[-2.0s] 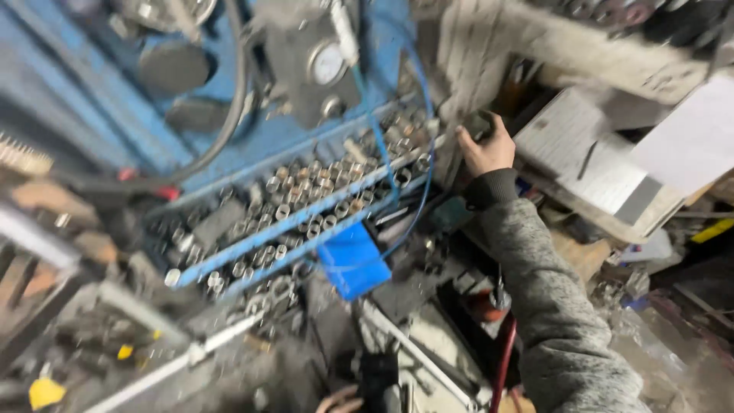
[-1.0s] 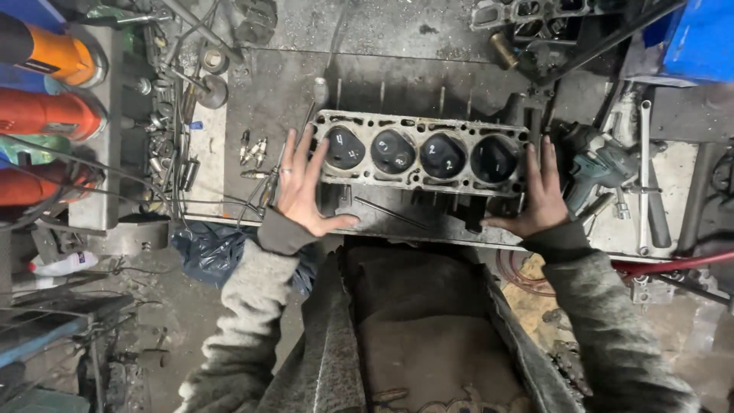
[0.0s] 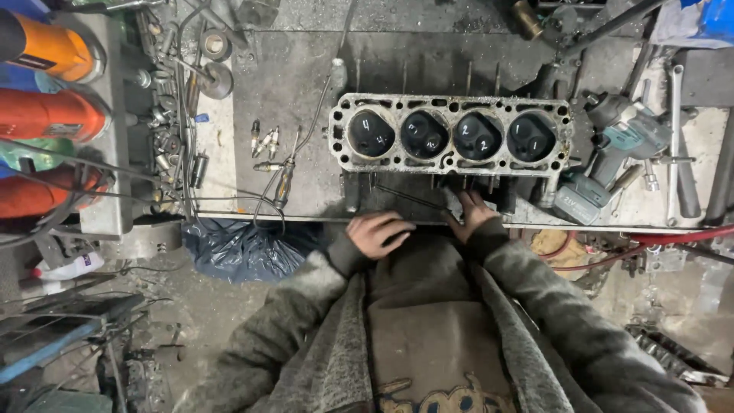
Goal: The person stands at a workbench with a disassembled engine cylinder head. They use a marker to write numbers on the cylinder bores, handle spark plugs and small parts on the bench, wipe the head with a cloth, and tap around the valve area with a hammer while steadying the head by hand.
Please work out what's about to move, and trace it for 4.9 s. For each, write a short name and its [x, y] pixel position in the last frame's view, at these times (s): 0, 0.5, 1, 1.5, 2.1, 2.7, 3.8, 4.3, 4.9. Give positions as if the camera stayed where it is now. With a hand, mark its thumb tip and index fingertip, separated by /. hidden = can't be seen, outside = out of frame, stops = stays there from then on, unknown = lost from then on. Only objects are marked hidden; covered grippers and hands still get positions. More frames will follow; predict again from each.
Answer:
engine cylinder head: [450, 135] [450, 135] [450, 135] [450, 135] [450, 135] [450, 135] [462, 146] [456, 164] [457, 138]
small dark socket: [454, 206] [459, 198] [469, 258] [342, 246] [239, 116] [252, 122] stops
thin metal rod: [408, 197] [430, 203] [395, 230] [229, 158] [215, 165] stops
gray metal support stand: [346, 138] [346, 138] [346, 138] [346, 138] [346, 138] [346, 138] [339, 144] [317, 146] [307, 117]
left hand: [401, 229]/[406, 220] [414, 198]/[415, 193] [379, 240]/[376, 227] [234, 180]/[226, 178] [251, 213]/[233, 206] [293, 195]/[265, 158] [365, 199]/[337, 179] [307, 199]/[288, 170] [287, 177]/[273, 156]
right hand: [446, 213]/[459, 191] [448, 203]/[456, 187] [477, 262]/[473, 245] [339, 255]/[329, 235] [242, 116]/[235, 103] [382, 243]/[377, 209] [533, 180]/[538, 165] [530, 172]/[539, 163] [539, 164]/[551, 168]

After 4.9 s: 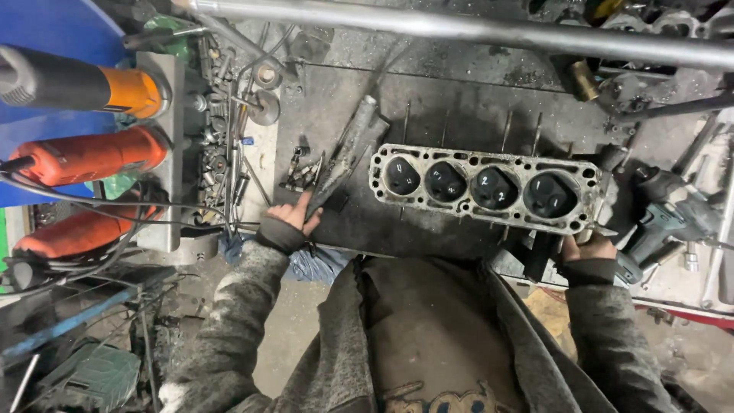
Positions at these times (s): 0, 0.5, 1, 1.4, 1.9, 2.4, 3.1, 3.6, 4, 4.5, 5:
engine cylinder head: [487, 188] [486, 182] [490, 167] [496, 182] [539, 234] [501, 237] [510, 230] [439, 228] [438, 243] [407, 263] [380, 268]
gray metal support stand: [347, 155] [356, 150] [360, 132] [369, 132] [404, 158] [429, 61] [458, 43] stops
left hand: [321, 212]/[311, 189] [340, 210]/[328, 190] [342, 191]/[328, 170] [354, 194]/[341, 172] [375, 209]/[365, 184] [405, 84]/[381, 58] [490, 277]/[514, 212] [462, 375]/[480, 271] [461, 375]/[455, 284] [415, 376]/[386, 287] [332, 371]/[323, 302]
right hand: [566, 231]/[577, 234] [567, 227]/[578, 228] [573, 227]/[578, 231] [577, 249]/[578, 251] [645, 327]/[675, 321] [571, 292]/[601, 287] [524, 278]/[563, 277] [448, 343]/[462, 296] [447, 349]/[423, 308] [421, 397]/[404, 371] [487, 286]/[491, 286]

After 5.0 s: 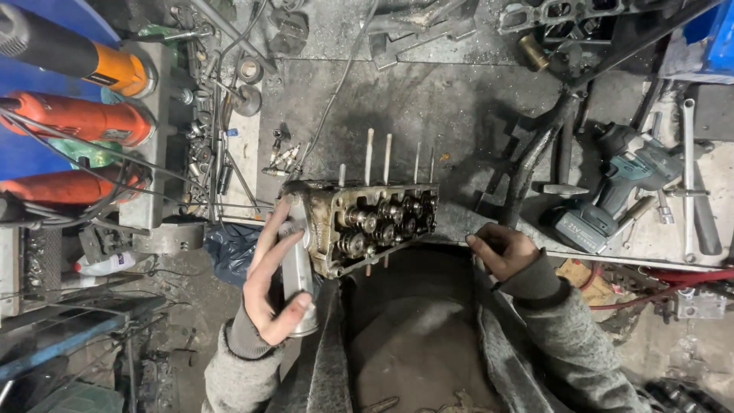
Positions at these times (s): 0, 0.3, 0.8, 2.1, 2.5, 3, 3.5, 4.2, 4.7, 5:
engine cylinder head: [361, 226] [358, 233] [352, 233] [327, 218] [355, 172] [384, 159] [377, 151] [400, 159] [406, 163] [406, 163]
left hand: [309, 294]/[299, 229] [292, 281]/[298, 234] [292, 280]/[284, 228] [265, 268]/[264, 258] [262, 209]/[280, 192] [289, 179]/[309, 171] [298, 160]/[316, 148] [347, 185]/[347, 171] [350, 205]/[346, 167] [353, 207]/[349, 170]
right hand: [468, 243]/[473, 246] [410, 271]/[415, 259] [389, 229]/[397, 206] [353, 216]/[355, 202] [371, 172]/[378, 161] [376, 156]/[382, 148] [385, 154]/[393, 140] [460, 206]/[471, 198] [494, 211]/[525, 199] [494, 219]/[520, 203]

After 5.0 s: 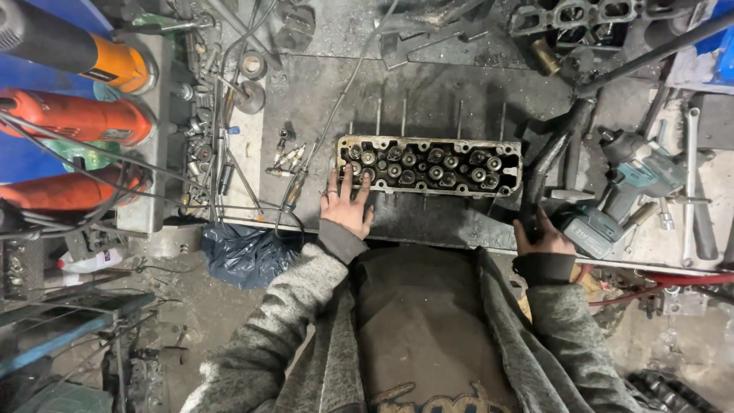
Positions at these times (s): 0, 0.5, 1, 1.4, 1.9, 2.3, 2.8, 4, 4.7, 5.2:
dark metal support stand: [544, 164] [563, 149] stops
left hand: [370, 209]/[367, 172] [395, 192]/[394, 156] [391, 192]/[390, 157] [398, 197]/[401, 165] [400, 202]/[406, 181] [402, 205]/[410, 185] [402, 207]/[410, 184] [395, 206]/[399, 183] [370, 188]/[351, 150] [375, 190]/[360, 155]
right hand: [516, 222]/[542, 205] [532, 205]/[555, 188] [482, 197]/[496, 174] [475, 190]/[488, 169] [481, 188]/[491, 167] [484, 192]/[491, 167] [479, 193]/[484, 167] [490, 210]/[498, 189] [486, 210]/[496, 188] [482, 211]/[498, 183]

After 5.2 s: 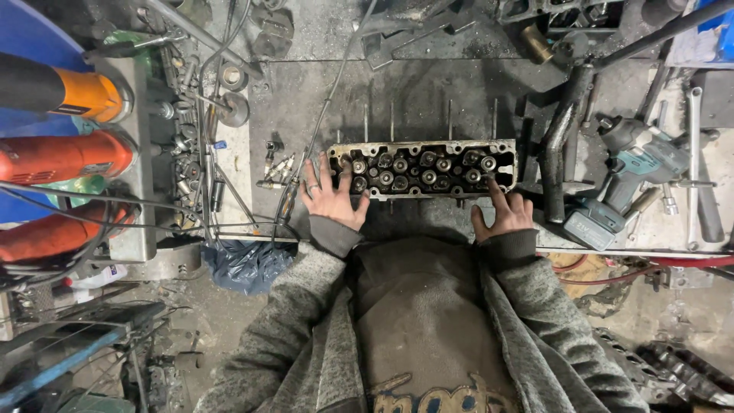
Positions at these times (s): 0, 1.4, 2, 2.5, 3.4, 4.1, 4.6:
left hand: [366, 194]/[348, 161] [397, 196]/[388, 160] [404, 211]/[403, 181] [401, 216]/[404, 183] [371, 213]/[360, 182] stops
right hand: [476, 208]/[491, 178] [444, 218]/[446, 184] [438, 202]/[447, 166] [424, 187]/[436, 152] [464, 186]/[482, 151] [463, 200]/[478, 168] [471, 205]/[493, 172]

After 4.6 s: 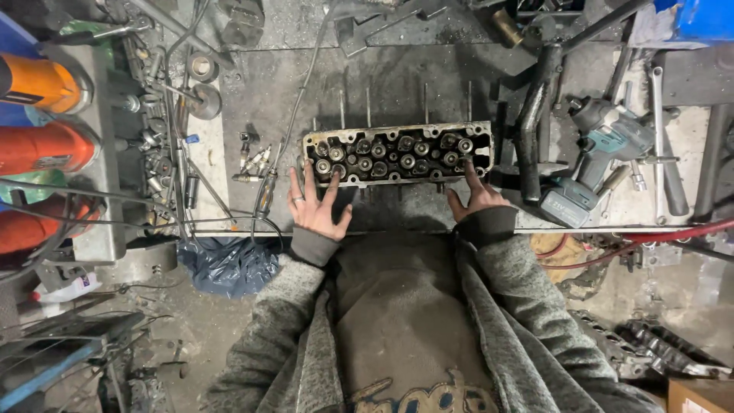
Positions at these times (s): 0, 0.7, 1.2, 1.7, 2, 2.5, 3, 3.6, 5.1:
left hand: [350, 208]/[337, 173] [353, 212]/[340, 176] [353, 213]/[342, 176] [354, 210]/[343, 176] [358, 209]/[347, 176] [356, 210]/[345, 174] [353, 212]/[347, 176] [368, 227]/[349, 183] [428, 254]/[418, 217]
right hand: [449, 194]/[469, 159] [441, 198]/[447, 169] [426, 201]/[429, 168] [394, 205]/[388, 170] [399, 208]/[391, 172] [397, 203]/[392, 168] [395, 208]/[392, 168] [403, 216]/[408, 170] [464, 257]/[494, 215]

